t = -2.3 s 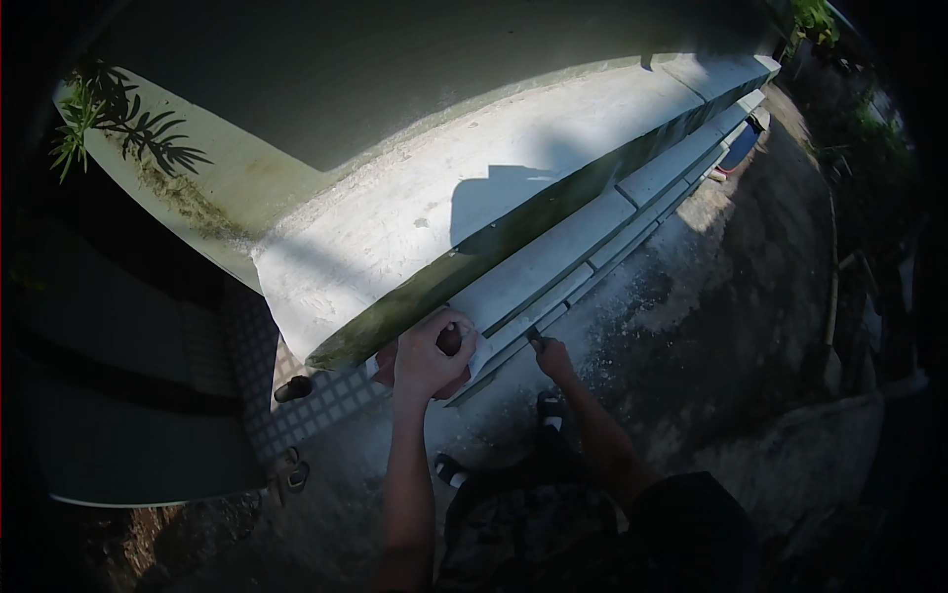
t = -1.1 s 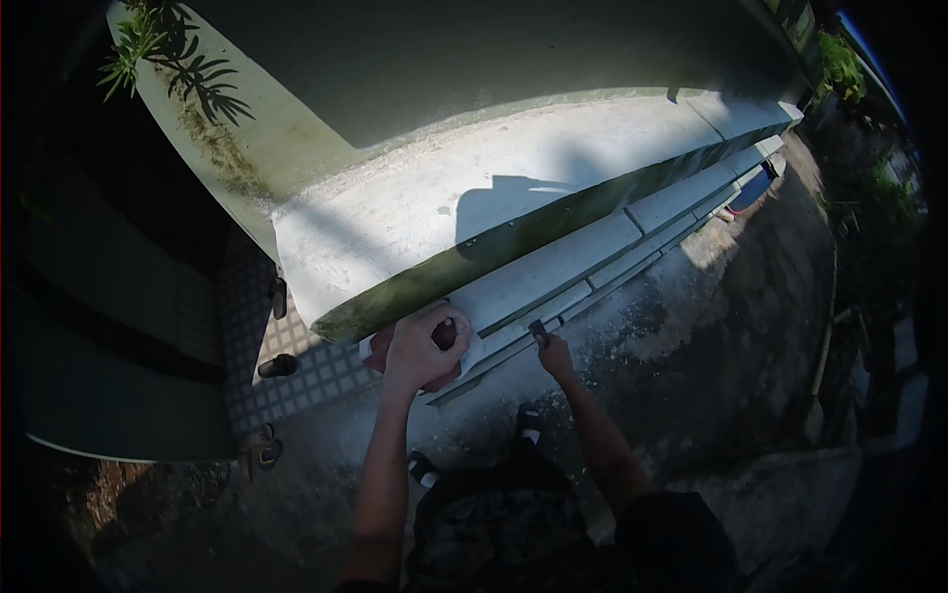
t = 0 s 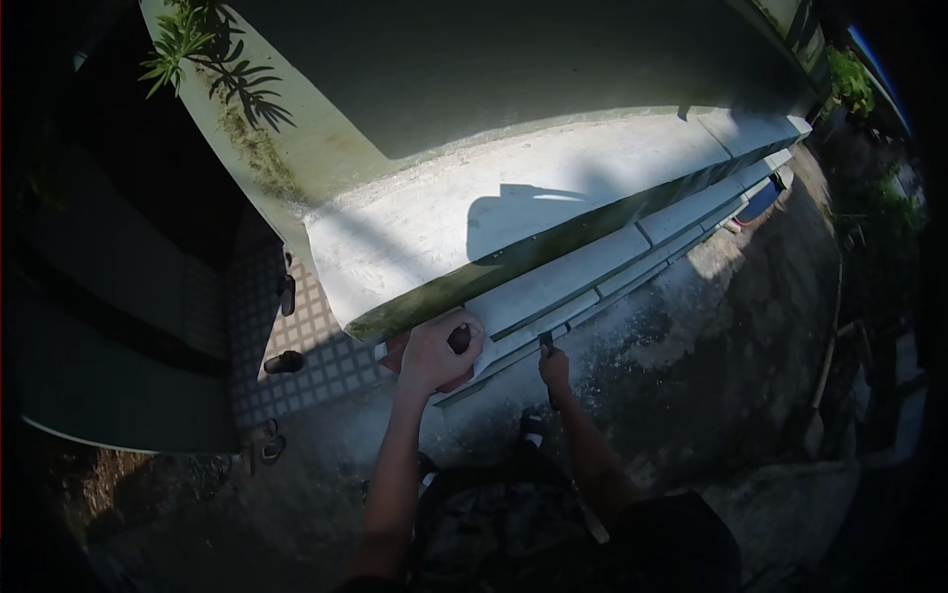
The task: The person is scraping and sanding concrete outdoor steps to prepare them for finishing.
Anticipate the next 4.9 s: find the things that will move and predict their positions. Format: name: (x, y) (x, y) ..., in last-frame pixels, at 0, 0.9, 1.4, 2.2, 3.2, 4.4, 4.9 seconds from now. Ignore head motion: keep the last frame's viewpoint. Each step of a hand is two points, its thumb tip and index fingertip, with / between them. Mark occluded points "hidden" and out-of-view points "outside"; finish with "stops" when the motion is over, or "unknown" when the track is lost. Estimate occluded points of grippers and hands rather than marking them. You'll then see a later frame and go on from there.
scraper with black and yellow handle: (550, 359) (547, 366) (553, 366) (545, 354) (536, 354) (518, 355) (527, 360)
right hand: (544, 343)/(547, 351) (539, 354)/(541, 366) (545, 354)/(544, 366) (540, 342)/(541, 348) (531, 347)/(533, 352) (510, 328)/(515, 336) (514, 334)/(516, 336)

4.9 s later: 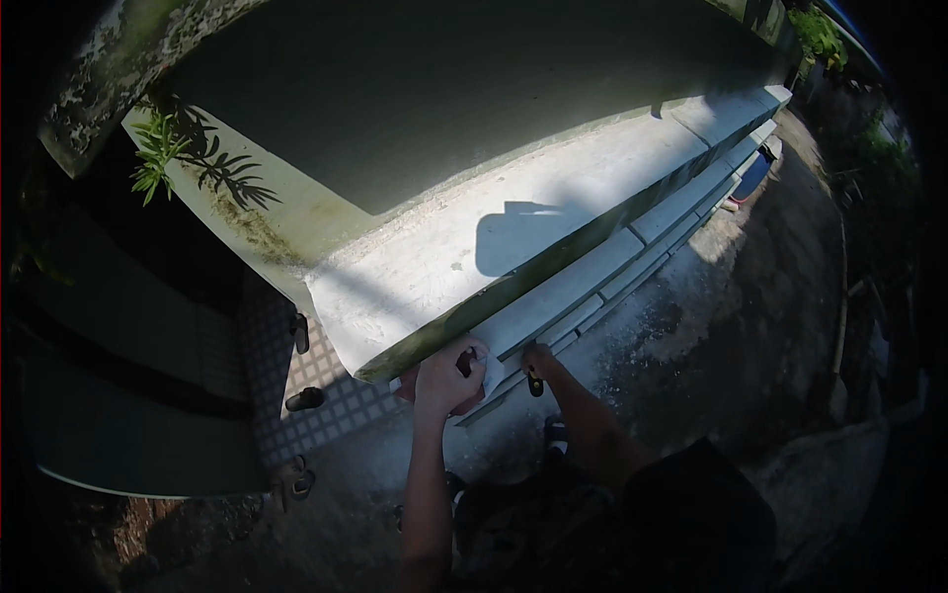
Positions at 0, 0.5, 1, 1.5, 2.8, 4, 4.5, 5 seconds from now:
scraper with black and yellow handle: (532, 375) (556, 419) (547, 402) (578, 363) (576, 344) (578, 343) (573, 332) (578, 330)
left hand: (476, 364)/(478, 353) (464, 366)/(467, 358) (465, 351)/(461, 345) (552, 394)/(555, 386) (515, 434)/(519, 424) (466, 365)/(461, 360) (464, 364)/(462, 360) (472, 355)/(469, 353)
right hand: (515, 352)/(517, 354) (549, 406)/(546, 410) (540, 411)/(539, 397) (573, 349)/(571, 362) (566, 326)/(569, 339) (568, 324)/(569, 338) (564, 311)/(564, 326) (560, 314)/(569, 323)

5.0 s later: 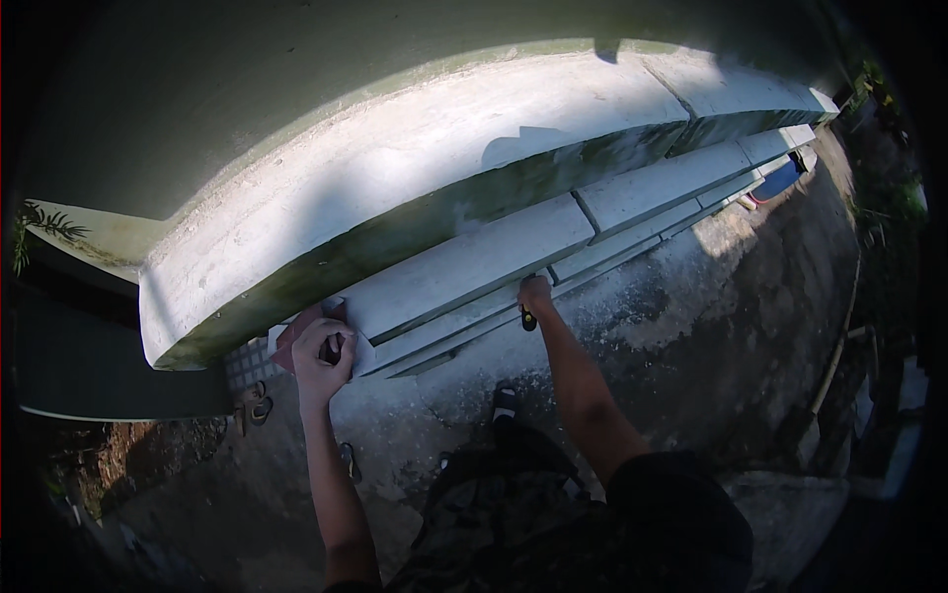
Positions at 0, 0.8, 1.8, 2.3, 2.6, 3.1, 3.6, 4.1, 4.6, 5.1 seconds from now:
scraper with black and yellow handle: (527, 307) (516, 308) (513, 325) (516, 333) (516, 324) (518, 326) (518, 322) (515, 314) (514, 310) (515, 307)
left hand: (348, 337)/(345, 335) (336, 351)/(334, 348) (333, 350)/(332, 347) (333, 353)/(331, 350) (333, 351)/(331, 348) (333, 353)/(331, 349) (336, 351)/(333, 348) (330, 355)/(328, 351) (336, 349)/(335, 346) (328, 353)/(328, 351)
right hand: (510, 285)/(519, 296) (507, 310)/(511, 305) (509, 301)/(508, 320) (511, 304)/(510, 322) (512, 299)/(510, 317) (512, 300)/(511, 319) (509, 296)/(509, 313) (502, 293)/(503, 308) (507, 284)/(506, 300) (505, 284)/(505, 301)

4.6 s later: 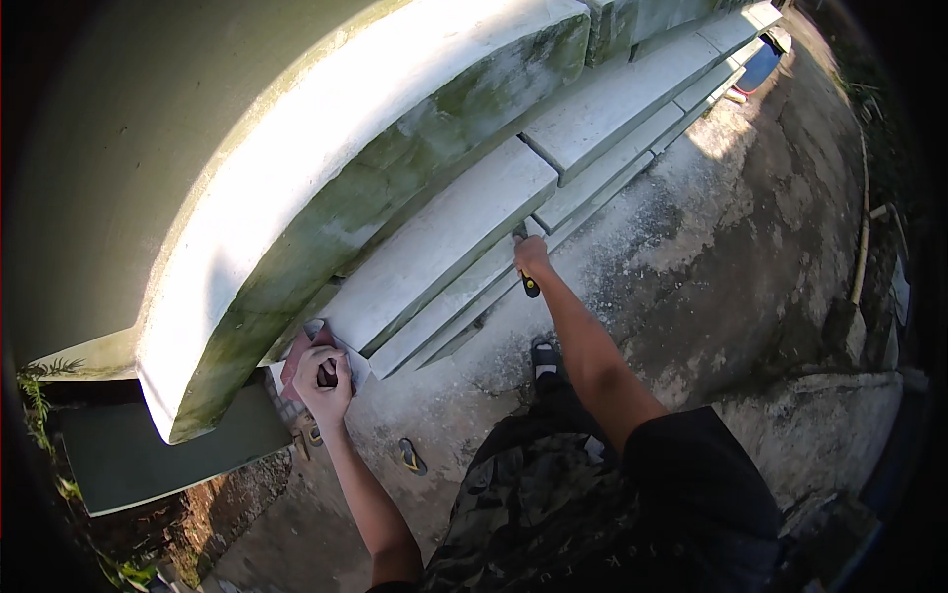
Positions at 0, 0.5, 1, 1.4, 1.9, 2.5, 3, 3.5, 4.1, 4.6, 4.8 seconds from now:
scraper with black and yellow handle: (526, 265) (527, 261) (528, 265) (552, 253) (529, 269) (540, 285) (542, 281) (540, 273) (531, 261) (530, 263) (538, 275)
left hand: (340, 358)/(338, 356) (335, 364)/(333, 362) (338, 360)/(334, 358) (361, 333)/(357, 330) (339, 358)/(335, 357) stops
right hand: (512, 240)/(515, 257) (510, 240)/(514, 258) (513, 242)/(517, 262) (537, 239)/(541, 239) (522, 246)/(525, 264) (527, 260)/(530, 280) (531, 256)/(535, 275) (524, 249)/(531, 269) (514, 235)/(520, 253) (515, 237)/(520, 256) (523, 251)/(529, 272)

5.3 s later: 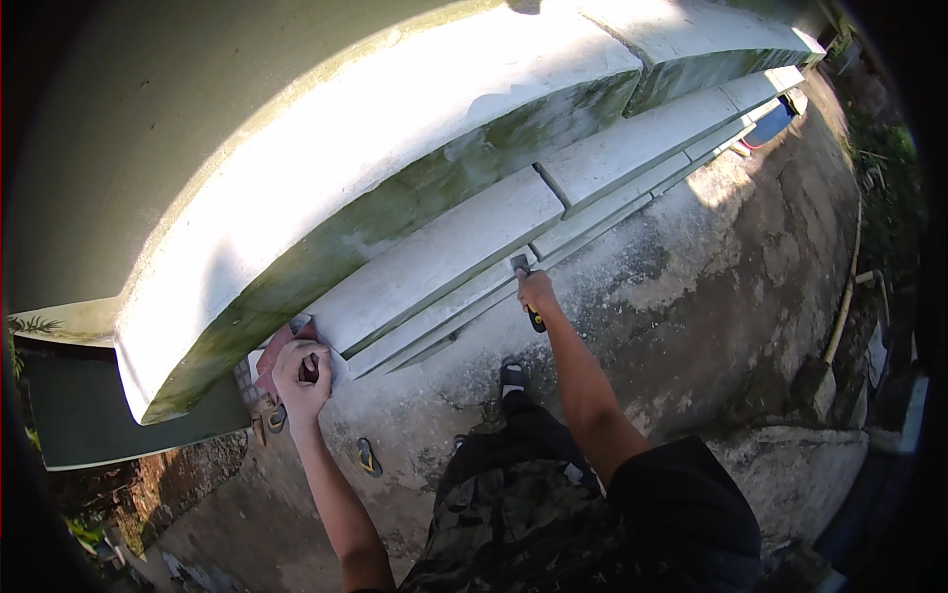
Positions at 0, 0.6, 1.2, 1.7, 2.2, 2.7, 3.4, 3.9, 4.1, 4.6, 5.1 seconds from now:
scraper with black and yellow handle: (527, 292) (522, 288) (534, 305) (545, 328) (567, 333) (537, 309) (531, 285) (527, 290) (529, 295) (536, 290) (533, 287)
reddish-brown sandpaper sheet: (290, 354) (290, 354) (290, 354) (289, 365) (345, 410) (387, 347) (397, 336) stops
left hand: (323, 354)/(320, 353) (373, 384)/(378, 379) (412, 393)/(403, 386) (333, 391)/(303, 380) (371, 434)/(355, 420) (395, 369)/(389, 344) (401, 334)/(378, 330) (405, 333)/(383, 330) (407, 331)/(380, 333) stops
right hand: (514, 270)/(519, 289) (513, 257)/(516, 278) (524, 281)/(528, 298) (532, 309)/(537, 322) (551, 322)/(559, 328) (524, 288)/(525, 296) (514, 260)/(517, 270) (511, 255)/(513, 272) (515, 271)/(517, 284) (518, 270)/(524, 284) (514, 259)/(519, 277)

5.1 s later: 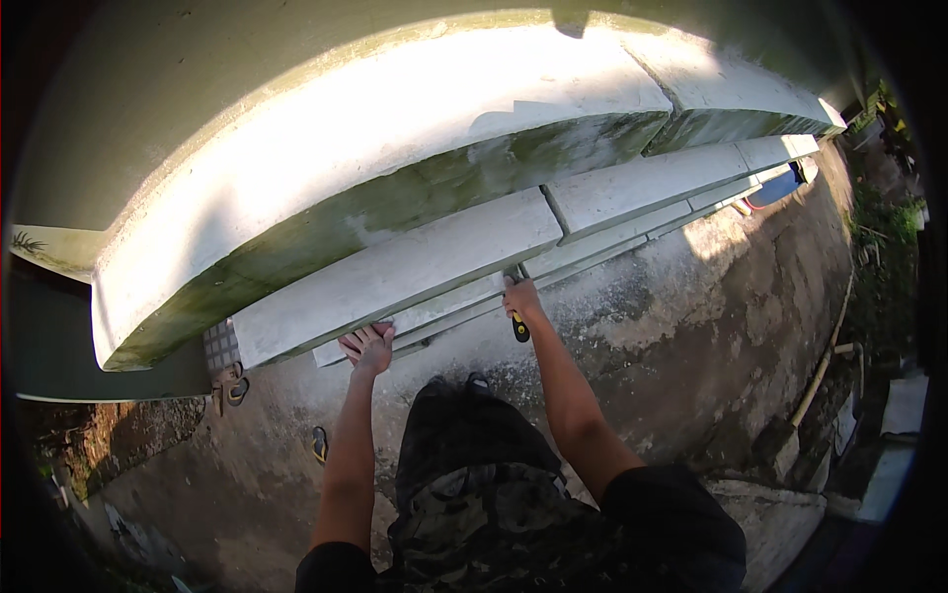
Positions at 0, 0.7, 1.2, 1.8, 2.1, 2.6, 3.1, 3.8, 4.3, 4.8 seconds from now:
scraper with black and yellow handle: (517, 307) (514, 311) (514, 313) (517, 308) (520, 300) (525, 303) (533, 313) (537, 298) (530, 300) (536, 290)
right hand: (504, 277)/(506, 295) (503, 283)/(507, 304) (509, 283)/(505, 305) (501, 282)/(506, 303) (503, 272)/(508, 291) (508, 277)/(514, 295) (517, 284)/(522, 304) (519, 273)/(527, 291) (511, 266)/(518, 287) (511, 260)/(520, 279)

